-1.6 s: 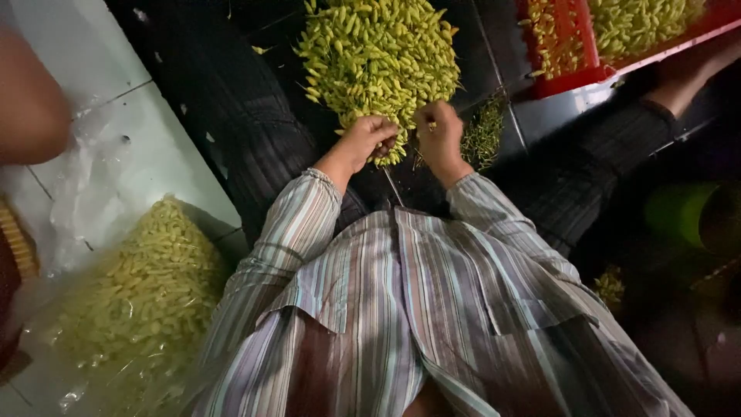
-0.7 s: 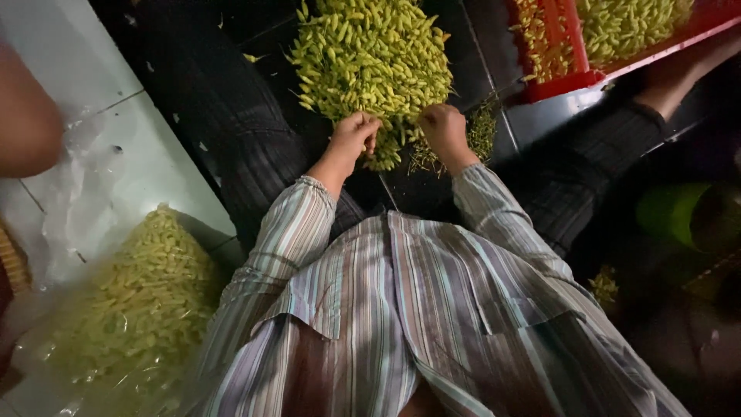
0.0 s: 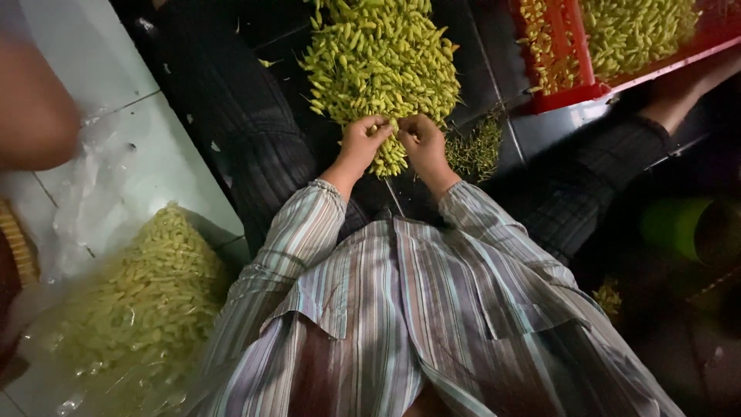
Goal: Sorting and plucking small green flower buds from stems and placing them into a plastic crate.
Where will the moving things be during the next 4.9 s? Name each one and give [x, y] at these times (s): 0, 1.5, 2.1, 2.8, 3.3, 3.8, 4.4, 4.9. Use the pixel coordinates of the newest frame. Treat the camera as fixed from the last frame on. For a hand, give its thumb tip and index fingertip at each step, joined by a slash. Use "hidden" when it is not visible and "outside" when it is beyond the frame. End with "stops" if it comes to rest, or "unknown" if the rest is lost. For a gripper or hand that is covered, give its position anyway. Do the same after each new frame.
handful of small green buds: [374, 131] [371, 138] [375, 138] [367, 133] [331, 115] [326, 119] [371, 140] [374, 139]
left hand: [392, 127]/[391, 124] [373, 125]/[381, 129] [391, 125]/[389, 125] [379, 124]/[379, 125] [325, 103]/[331, 96] [309, 99]/[328, 103] [375, 115]/[378, 128] [379, 117]/[383, 130]
right hand: [401, 128]/[402, 122] [413, 110]/[416, 109] [402, 125]/[403, 122] [396, 133]/[399, 134] [370, 167]/[363, 163] [370, 169]/[370, 162] [428, 133]/[437, 131] [440, 123]/[445, 112]

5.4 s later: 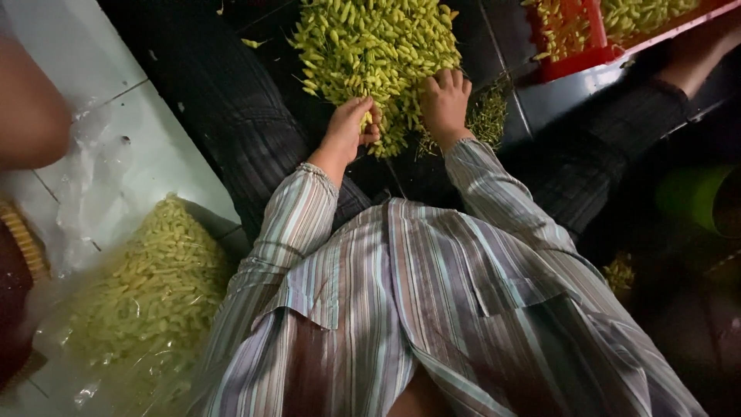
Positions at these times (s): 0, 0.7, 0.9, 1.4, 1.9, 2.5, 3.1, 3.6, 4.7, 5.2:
handful of small green buds: [367, 120] [372, 129] [372, 128] [373, 123] [374, 122] [374, 122] [375, 125] [375, 129] [376, 133] [371, 124]
left hand: [369, 99]/[374, 110] [385, 109]/[382, 111] [385, 109]/[382, 111] [379, 106]/[380, 107] [381, 105]/[384, 107] [383, 126]/[388, 119] [390, 129]/[382, 130] [379, 115]/[386, 119] [394, 124]/[391, 126] [377, 106]/[384, 109]
right hand: [424, 93]/[425, 82] [388, 114]/[393, 109] [393, 106]/[397, 103] [437, 114]/[438, 108] [427, 105]/[431, 106] [385, 110]/[390, 104] [392, 113]/[398, 119] [423, 92]/[421, 83] [422, 92]/[424, 91] [425, 83]/[434, 87]

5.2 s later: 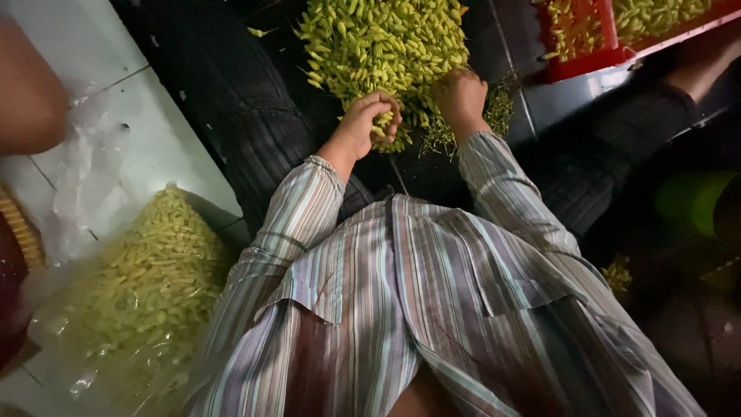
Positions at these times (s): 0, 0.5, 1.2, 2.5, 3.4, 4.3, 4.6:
handful of small green buds: [382, 122] [386, 130] [383, 126] [369, 146] [363, 145] [358, 145] [353, 141]
left hand: [389, 104]/[396, 108] [404, 114]/[400, 119] [394, 114]/[393, 119] [384, 124]/[379, 130] [374, 129]/[371, 130] [369, 124]/[368, 121] [365, 127]/[363, 121]
right hand: [435, 84]/[444, 88] [411, 125]/[411, 119] [448, 123]/[454, 116] [398, 131]/[403, 137] [625, 216]/outside outside outside

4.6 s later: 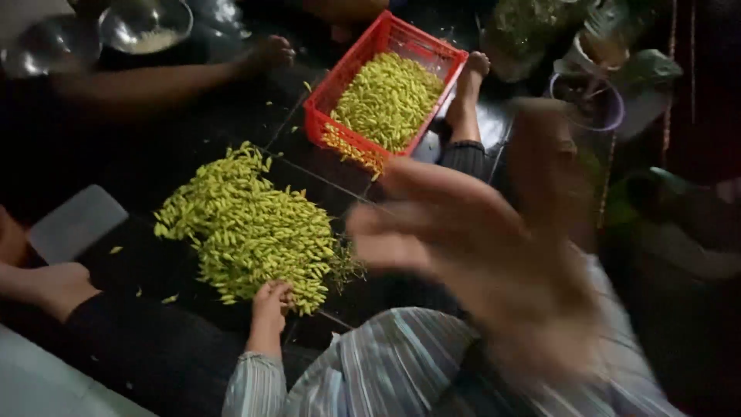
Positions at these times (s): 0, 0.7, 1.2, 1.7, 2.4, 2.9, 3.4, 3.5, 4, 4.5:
handful of small green buds: [284, 301] [282, 304] [284, 306] [287, 299] [295, 298] [296, 288] [290, 279] [293, 279] [302, 285] [301, 279]
left hand: [286, 284]/[282, 281] [281, 291]/[285, 283] [283, 289]/[285, 284] [291, 282]/[294, 276] [297, 281]/[302, 278] [301, 264]/[296, 263] [288, 268]/[291, 266] [290, 267]/[297, 266] [301, 266]/[304, 267] [300, 260]/[304, 263]
right hand: [532, 149]/[450, 103] [324, 259]/[326, 252] [327, 252]/[319, 246] [301, 275]/[300, 273] [300, 275]/[305, 274] [307, 263]/[306, 263] [336, 243]/[343, 241] [334, 231]/[340, 230] [318, 218]/[328, 218] [304, 258]/[303, 260]

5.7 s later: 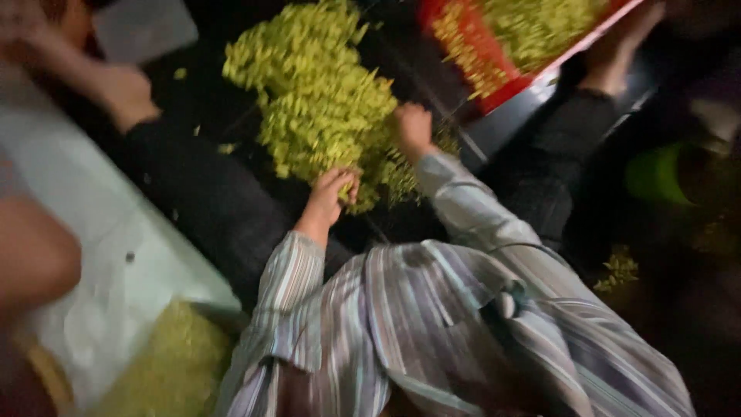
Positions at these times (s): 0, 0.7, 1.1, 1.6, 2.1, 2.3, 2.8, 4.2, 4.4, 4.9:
handful of small green buds: [345, 190] [338, 193] [334, 191] [334, 187] [334, 195] [334, 191] [314, 175] [299, 171] [311, 162] [341, 171]
left hand: [351, 173]/[352, 174] [345, 178]/[348, 176] [336, 171]/[340, 169] [333, 167]/[338, 169] [331, 171]/[337, 170] [334, 167]/[334, 170] [304, 156]/[318, 159] [289, 151]/[293, 152] [307, 145]/[312, 149] [351, 168]/[349, 167]
right hand: [399, 119]/[397, 119] [361, 159]/[362, 156] [348, 168]/[348, 162] [348, 168]/[346, 167] [345, 172]/[351, 174] [365, 147]/[358, 151] [410, 177]/[410, 170] [375, 151]/[376, 145] [375, 145]/[378, 142] [358, 157]/[356, 160]

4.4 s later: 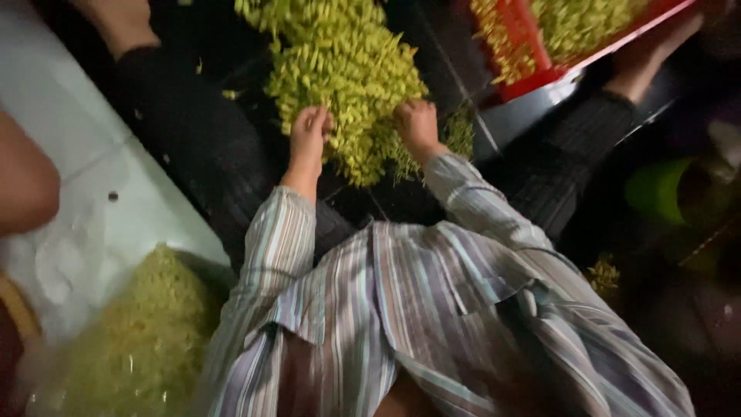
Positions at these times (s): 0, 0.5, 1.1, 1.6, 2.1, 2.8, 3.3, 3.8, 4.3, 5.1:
handful of small green buds: [324, 127] [354, 141] hidden hidden hidden hidden [361, 149] [352, 136] [352, 139] [352, 133]
left hand: [322, 107]/[327, 113] [365, 139]/[363, 138] [369, 142]/[367, 139] [371, 140]/[366, 141] [364, 136]/[369, 141] [376, 150]/[372, 146] [372, 134]/[373, 139] [357, 112]/[360, 119] [365, 120]/[362, 127] [358, 118]/[359, 119]
right hand: [394, 117]/[397, 114] [377, 129]/[374, 132] [376, 137]/[380, 138] [380, 130]/[384, 133] [386, 83]/[390, 80] [379, 132]/[387, 140] [395, 102]/[399, 94] [381, 104]/[386, 105] [374, 119]/[377, 119] [392, 115]/[398, 102]

